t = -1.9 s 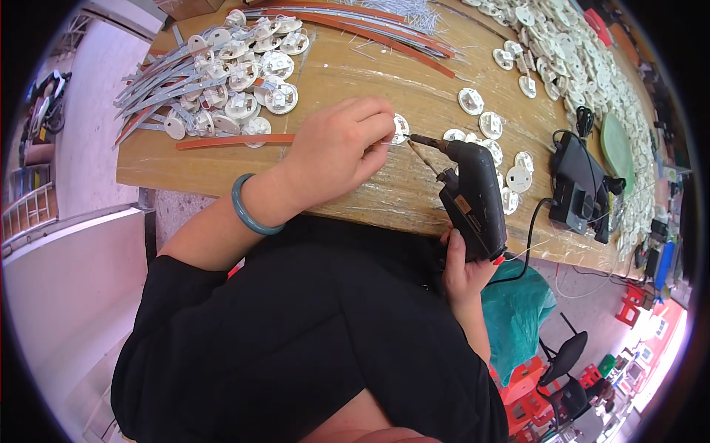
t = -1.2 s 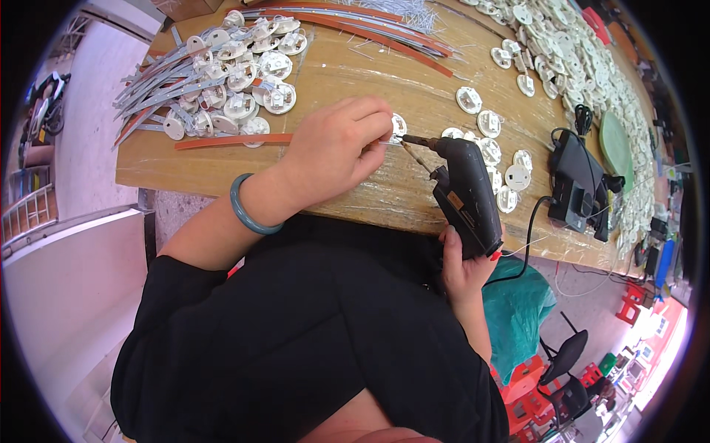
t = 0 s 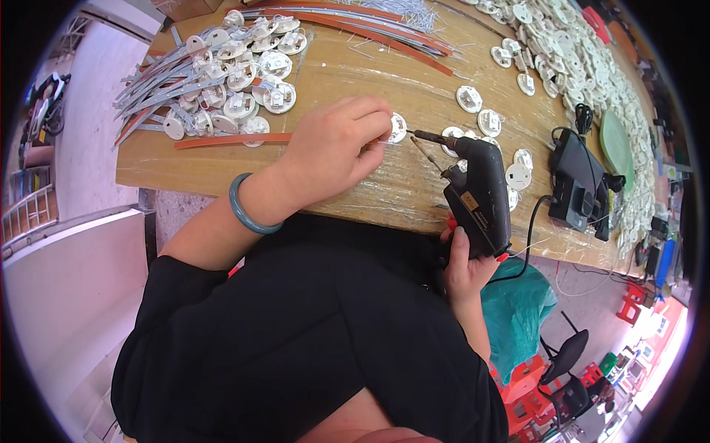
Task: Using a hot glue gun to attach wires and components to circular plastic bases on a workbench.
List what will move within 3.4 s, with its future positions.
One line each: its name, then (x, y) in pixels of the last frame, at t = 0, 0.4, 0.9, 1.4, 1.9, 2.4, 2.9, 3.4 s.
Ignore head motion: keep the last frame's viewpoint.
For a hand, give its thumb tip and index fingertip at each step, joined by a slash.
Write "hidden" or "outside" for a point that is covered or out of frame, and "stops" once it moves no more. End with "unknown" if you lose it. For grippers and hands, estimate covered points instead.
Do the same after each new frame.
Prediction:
black soldering gun with red trigger: (479, 197) (473, 196) (470, 196) (481, 196) (486, 195) (491, 195) stops
orange-backed LED strip with wires: (275, 137) (276, 136) (276, 136) (277, 135) (274, 138) (274, 137) (273, 133) (281, 100)
left hand: (378, 142)/(376, 138) (378, 144)/(378, 139) (378, 144)/(379, 136) (379, 141)/(378, 137) (381, 143)/(380, 139) (381, 144)/(379, 141) (376, 139)/(378, 135) (390, 131)/(384, 124)
right hand: (449, 232)/(476, 210) (446, 231)/(470, 209) (446, 231)/(468, 208) (450, 231)/(473, 210) (465, 228)/(467, 211) (470, 228)/(468, 211) (474, 225)/(474, 206) (467, 227)/(475, 206)

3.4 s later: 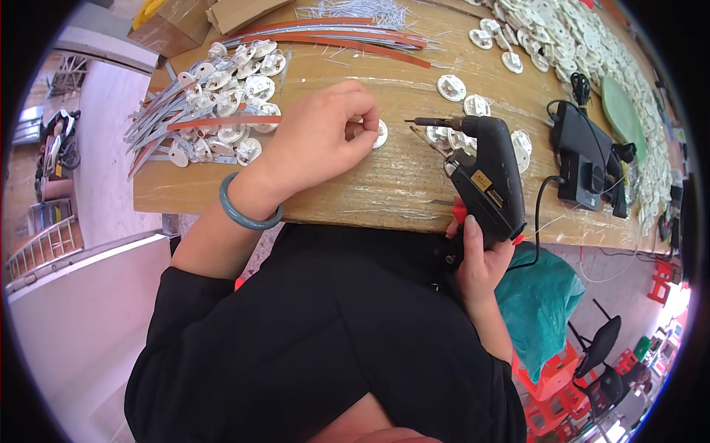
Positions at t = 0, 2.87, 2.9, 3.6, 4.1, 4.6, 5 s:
black soldering gun with red trigger: (489, 178) (467, 181) (468, 181) (516, 190) (576, 188) (582, 198) (551, 154)
round white plastic base: (374, 133) (375, 133) (375, 133) (315, 96) (258, 88) (218, 86) (194, 86)
orange-backed LED strip with wires: (264, 120) (277, 117) (278, 117) (175, 115) hidden hidden hidden
round white plastic base: (451, 87) (451, 87) (451, 87) (451, 87) (451, 87) (445, 83) (371, 138)
left hand: (373, 133)/(365, 127) (369, 131)/(365, 123) (370, 131)/(366, 123) (300, 117)/(302, 74) (312, 48)/(313, 39) (436, 93)/(436, 75) (390, 66)/(385, 54)
right hand: (466, 220)/(473, 197) (440, 226)/(461, 196) (440, 226)/(462, 196) (493, 222)/(492, 200) (556, 217)/(554, 192) (560, 227)/(560, 198) (534, 189)/(527, 161)

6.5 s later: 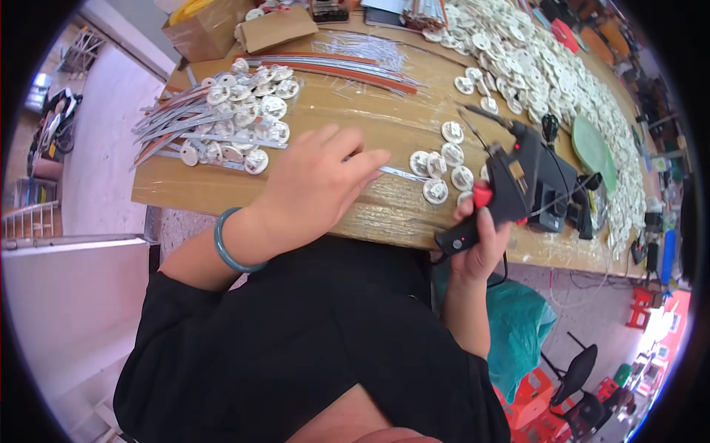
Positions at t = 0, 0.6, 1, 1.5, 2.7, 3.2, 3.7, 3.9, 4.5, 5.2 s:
black soldering gun with red trigger: (511, 179) (466, 156) (477, 157) (470, 163) (467, 196) (476, 174) stops
round white plastic base: (367, 156) (367, 156) (367, 156) (367, 156) (354, 164) (348, 162) hidden hidden hidden (347, 149)
orange-backed LED strip with wires: (327, 155) (298, 194) (295, 199) (291, 188) (269, 172) (268, 173) hidden hidden hidden (268, 167)
left hand: (367, 179)/(385, 160) (386, 205)/(395, 194) (382, 210)/(397, 202) (389, 211)/(388, 206) (354, 171)/(347, 166) (360, 170)/(356, 162) (358, 182)/(357, 172) (360, 179)/(357, 168) (362, 177)/(362, 166) (360, 168)/(356, 158)
right hand: (479, 211)/(491, 181) (404, 203)/(437, 166) (411, 204)/(445, 166) (405, 207)/(442, 169) (440, 232)/(442, 208) (454, 211)/(462, 185) (459, 213)/(457, 192) (458, 209)/(455, 190) (458, 214)/(457, 192) (460, 212)/(462, 188)

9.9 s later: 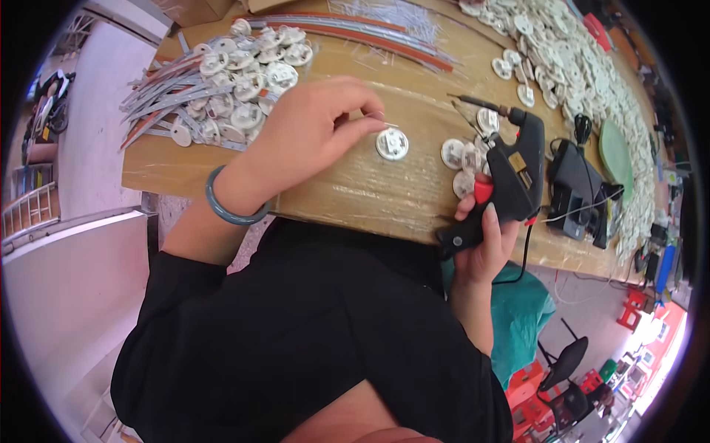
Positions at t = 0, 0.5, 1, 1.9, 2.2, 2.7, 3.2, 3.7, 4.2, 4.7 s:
black soldering gun with red trigger: (516, 172) (486, 215) (468, 213) (466, 211) (465, 211) (466, 212) (466, 213) (467, 213) (466, 214) (483, 214)
orange-backed LED strip with wires: (288, 127) (289, 153) (287, 152) stops
left hand: (373, 127)/(372, 120) (387, 157)/(379, 153) stops
right hand: (486, 208)/(496, 178) (461, 254)/(477, 224) (442, 252)/(461, 226) stops

